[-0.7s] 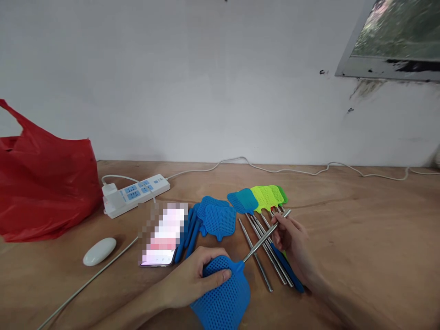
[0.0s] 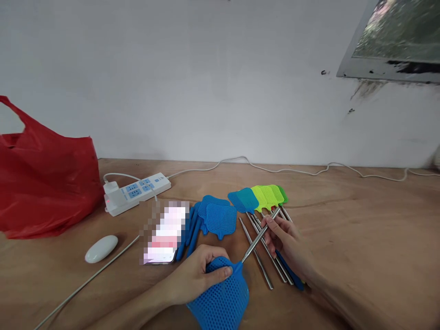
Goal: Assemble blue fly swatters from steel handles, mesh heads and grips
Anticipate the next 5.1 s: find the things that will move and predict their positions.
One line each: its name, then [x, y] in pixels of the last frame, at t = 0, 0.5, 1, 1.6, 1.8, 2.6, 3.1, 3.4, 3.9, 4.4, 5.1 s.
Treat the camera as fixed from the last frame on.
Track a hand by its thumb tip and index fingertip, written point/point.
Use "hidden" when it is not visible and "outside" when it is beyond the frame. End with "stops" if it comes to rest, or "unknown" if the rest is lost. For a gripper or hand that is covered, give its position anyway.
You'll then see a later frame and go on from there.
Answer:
blue mesh swatter head: [220, 293] [217, 295] [219, 294] [217, 200] [262, 159] [248, 172] [247, 175] [246, 178] [250, 181] [303, 190] [300, 195]
telescopic steel handle: [261, 235] [260, 237] [261, 236] [283, 217] [280, 222] [273, 220] [275, 228] [275, 230] [280, 238] [261, 234] [259, 237]
blue handle grip: [181, 244] [181, 244] [181, 244] hidden hidden [189, 238] [215, 270] [211, 266] [216, 267] [219, 265] [219, 263]
left hand: [238, 273]/[225, 281] [238, 271]/[222, 281] [240, 271]/[227, 284] [199, 225]/[201, 208] [193, 226]/[199, 214] [205, 229]/[212, 215] [229, 251]/[229, 245] [228, 242]/[230, 241] [231, 248]/[229, 277] [236, 258]/[223, 280] [236, 258]/[227, 279]
right hand: [265, 217]/[261, 228] [264, 220]/[260, 234] [265, 218]/[262, 233] [331, 212]/[284, 221] [288, 221]/[282, 233] [271, 214]/[265, 213] [270, 214]/[266, 230] [269, 213]/[261, 227] [268, 214]/[266, 233] [275, 211]/[266, 224] [276, 213]/[268, 222]

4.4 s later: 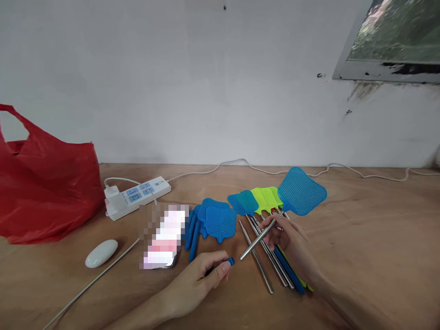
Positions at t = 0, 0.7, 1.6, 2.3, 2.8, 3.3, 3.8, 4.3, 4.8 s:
blue mesh swatter head: [301, 192] [298, 197] [285, 208] [285, 211] [285, 209] [286, 201] [291, 197] [301, 169] [296, 171]
telescopic steel handle: [261, 237] [258, 239] [244, 244] [242, 246] [245, 245] [248, 244] [253, 244] [292, 227] [283, 229]
blue handle grip: [219, 269] [218, 267] [215, 265] [216, 266] [217, 267] [225, 266] [231, 268] [289, 255] [278, 257]
left hand: [235, 262]/[222, 284] [235, 261]/[226, 283] [234, 257]/[230, 277] [233, 261]/[229, 279] [234, 259]/[232, 278] [234, 267]/[227, 284] [239, 269]/[233, 288] [237, 266]/[235, 290] [236, 270]/[232, 294]
right hand: [274, 213]/[265, 226] [274, 215]/[267, 225] [258, 228]/[246, 231] [256, 237]/[250, 241] [256, 235]/[247, 238] [262, 230]/[255, 235] [264, 231]/[254, 237] [293, 203]/[288, 217] [284, 205]/[277, 214]

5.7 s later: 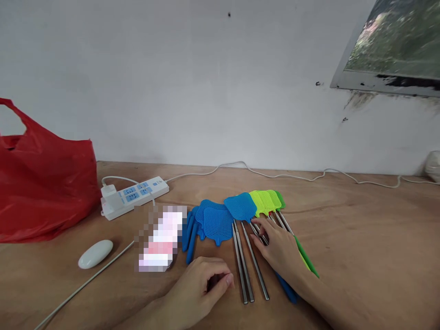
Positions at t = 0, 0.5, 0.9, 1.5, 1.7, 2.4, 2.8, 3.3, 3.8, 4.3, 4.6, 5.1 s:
telescopic steel handle: [255, 260] [255, 260] [255, 260] [256, 262] [257, 264] [259, 240] [257, 239] [266, 229] [266, 227] [260, 234] [260, 234] [257, 237]
blue handle grip: [191, 244] [191, 244] [191, 244] [191, 244] [191, 244] [192, 236] [194, 229] [206, 254] [212, 253] [209, 250] [205, 257] [204, 252]
left hand: [232, 276]/[230, 296] [232, 276]/[227, 297] [229, 273]/[223, 293] [220, 264]/[219, 281] [220, 265]/[217, 284] [209, 254]/[213, 242] [199, 251]/[210, 244] [211, 253]/[223, 242] [215, 259]/[226, 257] [205, 253]/[214, 251] [201, 257]/[210, 256] [211, 244]/[208, 251]
right hand: [257, 233]/[252, 225] [258, 232]/[256, 232] [253, 243]/[257, 249] [255, 251]/[262, 260] [256, 253]/[263, 263] [260, 240]/[264, 250] [260, 239]/[264, 248] [267, 232]/[261, 216] [264, 230]/[257, 223] [258, 236]/[252, 234] [257, 237]/[254, 237] [254, 239]/[248, 236]

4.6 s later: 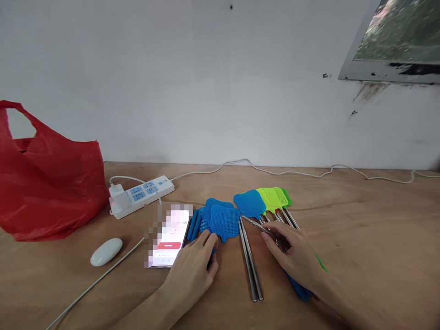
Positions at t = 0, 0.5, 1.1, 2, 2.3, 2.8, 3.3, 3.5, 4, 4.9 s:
telescopic steel handle: [268, 232] [266, 235] [254, 261] [263, 268] [267, 273] [277, 263] [282, 272] [275, 275] [271, 273] [276, 267]
left hand: [208, 254]/[217, 253] [218, 242]/[215, 249] [233, 260]/[224, 276] [222, 265]/[216, 288] [215, 271]/[209, 295] [205, 262]/[200, 284] [210, 272]/[208, 289] [224, 272]/[220, 291] [219, 274]/[216, 289] [203, 264]/[195, 283]
right hand: [265, 234]/[261, 234] [261, 237]/[254, 233] [251, 262]/[245, 260] [264, 269]/[263, 268] [261, 278]/[255, 278] [284, 269]/[282, 277] [293, 275]/[285, 280] [277, 274]/[272, 283] [267, 275]/[265, 276] [286, 268]/[276, 266]

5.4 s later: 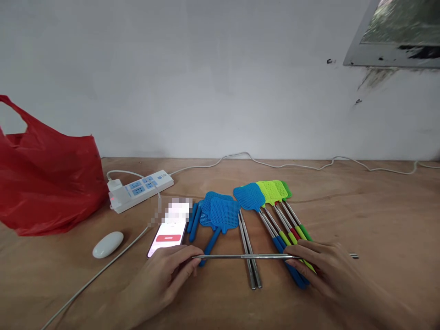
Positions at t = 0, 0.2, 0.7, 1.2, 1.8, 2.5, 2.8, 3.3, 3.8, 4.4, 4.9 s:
telescopic steel handle: [275, 257] [274, 259] [275, 258] [277, 261] [277, 261] [268, 259] [267, 263] [259, 262] [255, 239] [255, 247] [254, 239]
left hand: [198, 259]/[203, 266] [205, 264]/[197, 272] [197, 264]/[202, 274] [202, 265]/[201, 283] [206, 264]/[194, 286] [205, 262]/[199, 282] [211, 265]/[206, 285] [225, 262]/[223, 279] [228, 242]/[224, 249] [223, 246]/[222, 261] [224, 240]/[220, 253]
right hand: [293, 258]/[282, 255] [291, 260]/[281, 260] [293, 257]/[282, 258] [294, 258]/[291, 270] [293, 259]/[286, 264] [288, 260]/[287, 256] [293, 263]/[297, 272] [262, 265]/[272, 274] [260, 240]/[266, 246] [256, 248]/[262, 256] [263, 242]/[258, 240]

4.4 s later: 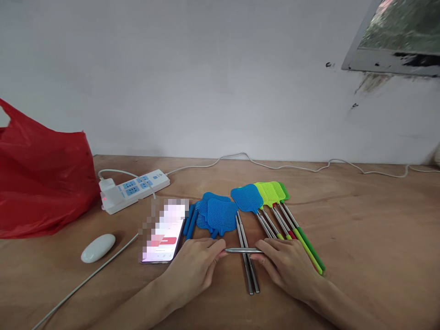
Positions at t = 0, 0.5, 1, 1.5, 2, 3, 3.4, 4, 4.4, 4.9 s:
telescopic steel handle: [253, 250] [252, 242] [258, 232] [282, 226] [283, 227] [260, 234] [253, 234] [251, 239] [247, 245] [268, 244]
blue handle grip: [214, 234] [212, 237] [210, 241] [209, 245] [217, 251] [221, 260] [219, 257] [218, 259] [214, 262] [252, 291]
left hand: [220, 249]/[219, 265] [221, 243]/[217, 256] [221, 244]/[223, 238] [212, 240]/[208, 246] [221, 252]/[218, 254] [228, 259]/[232, 257] [226, 257]/[230, 255] [225, 258]/[228, 258] [225, 258]/[227, 261] [224, 249]/[222, 264]
right hand: [254, 251]/[259, 259] [261, 244]/[256, 242] [261, 240]/[256, 240] [276, 212]/[274, 231] [278, 212]/[272, 221] [265, 227]/[254, 227] [270, 220]/[262, 223] [265, 228]/[257, 233] [259, 237]/[255, 245] [272, 217]/[269, 229]

